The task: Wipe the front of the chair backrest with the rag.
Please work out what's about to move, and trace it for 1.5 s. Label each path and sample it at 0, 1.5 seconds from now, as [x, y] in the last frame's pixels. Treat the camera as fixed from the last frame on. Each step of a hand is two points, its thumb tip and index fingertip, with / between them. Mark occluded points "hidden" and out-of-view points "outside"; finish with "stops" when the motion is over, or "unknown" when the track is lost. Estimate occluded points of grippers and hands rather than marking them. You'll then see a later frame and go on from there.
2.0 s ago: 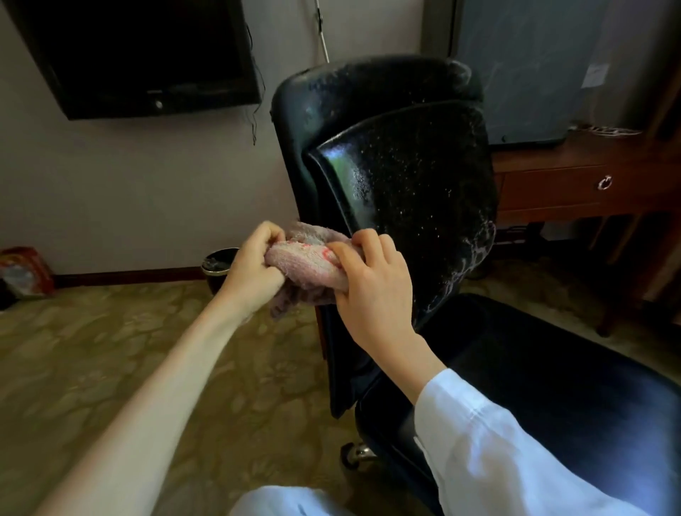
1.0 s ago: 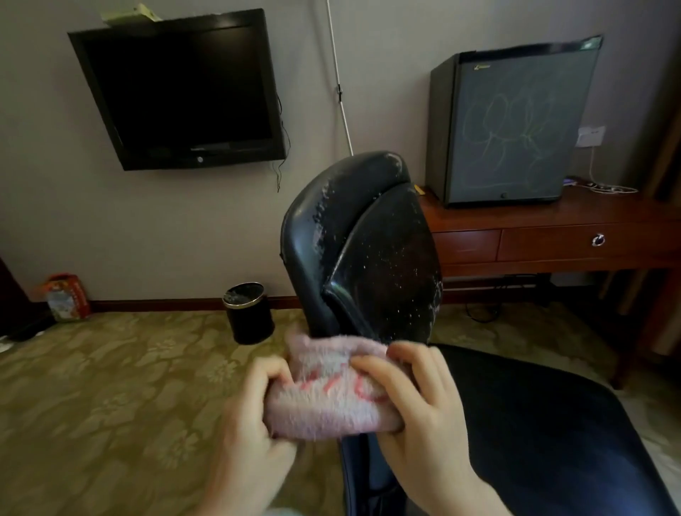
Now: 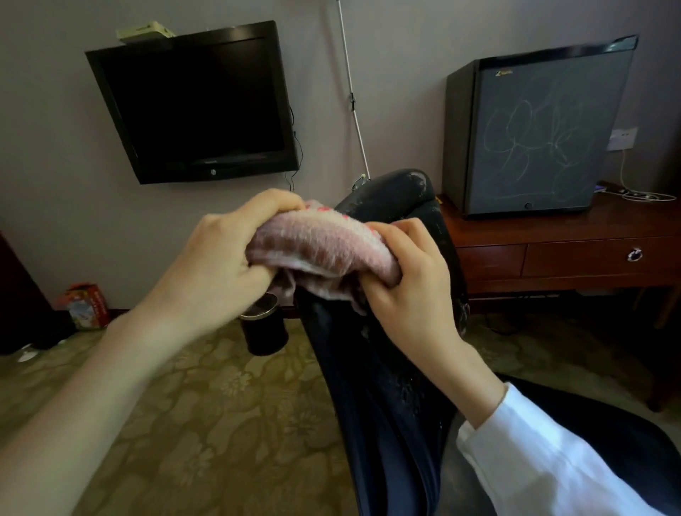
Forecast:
pink rag: [321, 250] [369, 211]
left hand: [266, 267]/[311, 217] [339, 201]/[369, 181]
right hand: [366, 260]/[361, 226] [393, 244]/[393, 212]

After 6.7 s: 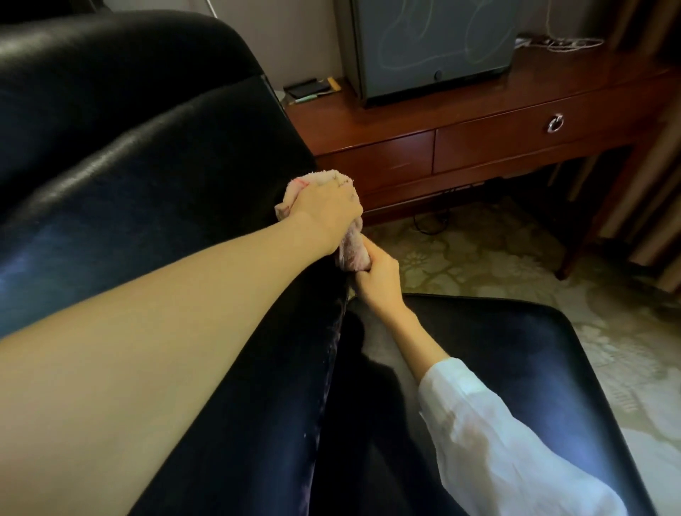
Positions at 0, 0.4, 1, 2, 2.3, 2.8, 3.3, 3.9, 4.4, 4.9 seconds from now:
pink rag: hidden [300, 411] [267, 514] [250, 370] [262, 350] [284, 301] [282, 189] [333, 328] [327, 296] [330, 241]
black leather swivel chair: [287, 298] [287, 298] [302, 315] [350, 285] [343, 287] [365, 268] [380, 252] [375, 256] stops

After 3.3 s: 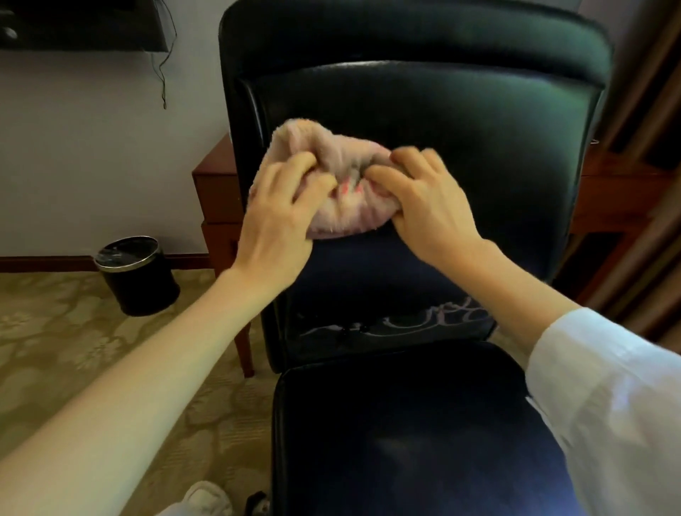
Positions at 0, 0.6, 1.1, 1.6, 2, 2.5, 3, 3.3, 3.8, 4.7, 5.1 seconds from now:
pink rag: [332, 183] [336, 351] [351, 309] [364, 250] [378, 349] [437, 295] [462, 244] [428, 333] [458, 328] [457, 334] [468, 334]
left hand: [303, 216]/[323, 180] [316, 365]/[324, 353] [324, 306]/[333, 304] [342, 264]/[352, 252] [367, 356]/[369, 356] [421, 289]/[423, 298] [434, 257]/[448, 245] [411, 340]/[416, 340] [442, 322]/[441, 333] [444, 338]/[445, 343] [452, 330]/[452, 337]
right hand: [390, 200]/[374, 172] [366, 351]/[358, 331] [391, 303]/[383, 283] [416, 267]/[400, 238] [414, 357]/[406, 335] [477, 301]/[468, 275] [503, 265]/[493, 234] [467, 342]/[454, 322] [492, 325]/[479, 306] [493, 345]/[479, 324] [500, 336]/[487, 313]

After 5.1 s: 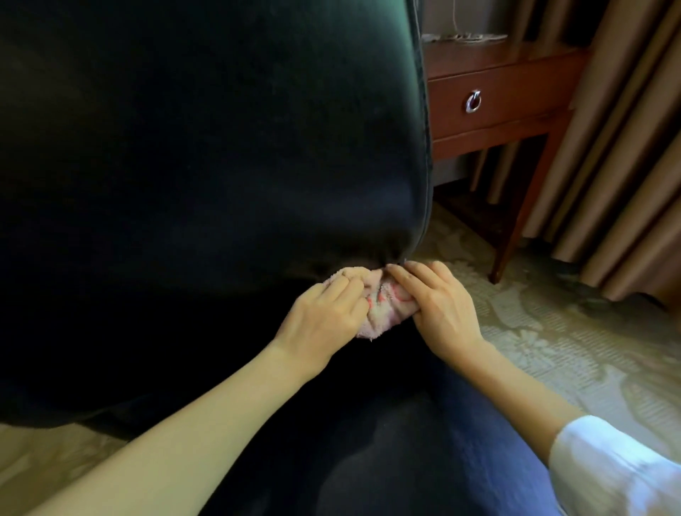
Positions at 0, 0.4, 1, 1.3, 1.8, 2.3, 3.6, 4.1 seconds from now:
pink rag: [372, 301] [389, 78] [385, 255] [349, 302] [316, 246] outside outside outside
black leather swivel chair: [239, 255] [239, 255] [239, 255] [239, 255] [114, 259] [7, 402] outside [114, 310]
left hand: [345, 302]/[352, 311] [334, 90]/[352, 84] [363, 259]/[372, 261] [324, 332]/[336, 317] [293, 272]/[307, 246] outside outside outside
right hand: [414, 292]/[395, 266] [477, 99]/[448, 61] [432, 265]/[426, 231] [389, 302]/[373, 286] [378, 243]/[355, 210] [128, 293]/[63, 215] outside [20, 407]/outside

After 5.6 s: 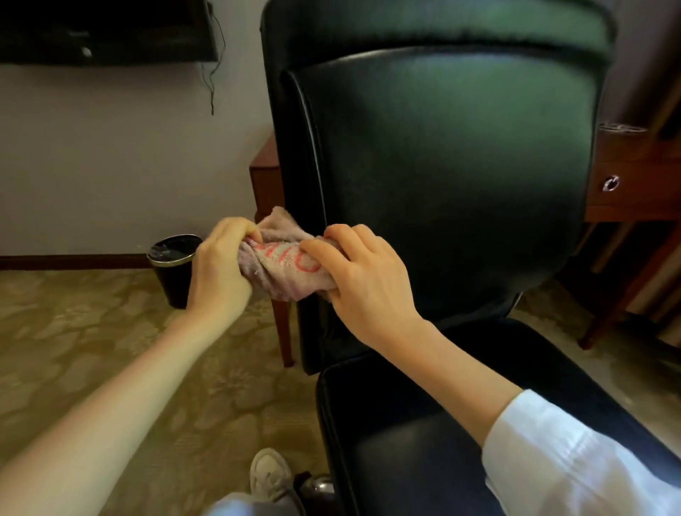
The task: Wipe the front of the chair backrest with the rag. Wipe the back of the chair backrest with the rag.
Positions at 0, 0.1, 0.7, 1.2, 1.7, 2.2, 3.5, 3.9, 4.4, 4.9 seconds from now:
pink rag: [285, 260] [292, 270] [296, 261] [305, 270] [275, 323] [255, 438] hidden hidden hidden hidden
black leather swivel chair: [447, 271] [447, 271] [447, 271] [447, 271] [416, 287] [409, 342] outside hidden outside [612, 465]
left hand: [248, 268]/[260, 247] [274, 271]/[276, 258] [289, 241]/[288, 250] [299, 263]/[302, 242] [254, 317]/[251, 281] [217, 434]/[222, 387] unknown
right hand: [323, 274]/[313, 246] [319, 282]/[308, 257] [312, 283]/[302, 259] [327, 293]/[319, 265] [308, 356]/[296, 323] [310, 506]/[299, 450] unknown

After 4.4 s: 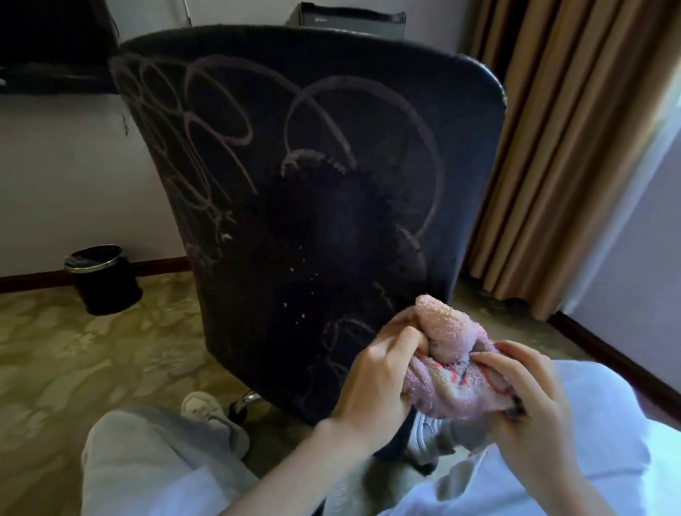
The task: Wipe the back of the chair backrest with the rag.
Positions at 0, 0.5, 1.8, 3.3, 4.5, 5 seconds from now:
pink rag: [451, 362] [523, 334] [376, 334] [484, 80] [488, 269] [552, 174]
black leather swivel chair: [319, 255] [339, 250] [350, 248] [355, 221] [379, 238] [380, 239]
left hand: [416, 368]/[424, 352] [489, 344]/[499, 330] [345, 334]/[356, 319] [455, 81]/[471, 55] [469, 267]/[479, 251] [542, 171]/[555, 160]
right hand: [485, 382]/[473, 355] [565, 372]/[549, 335] [419, 349]/[401, 318] [534, 81]/[542, 49] [520, 265]/[513, 246] [583, 181]/[595, 153]

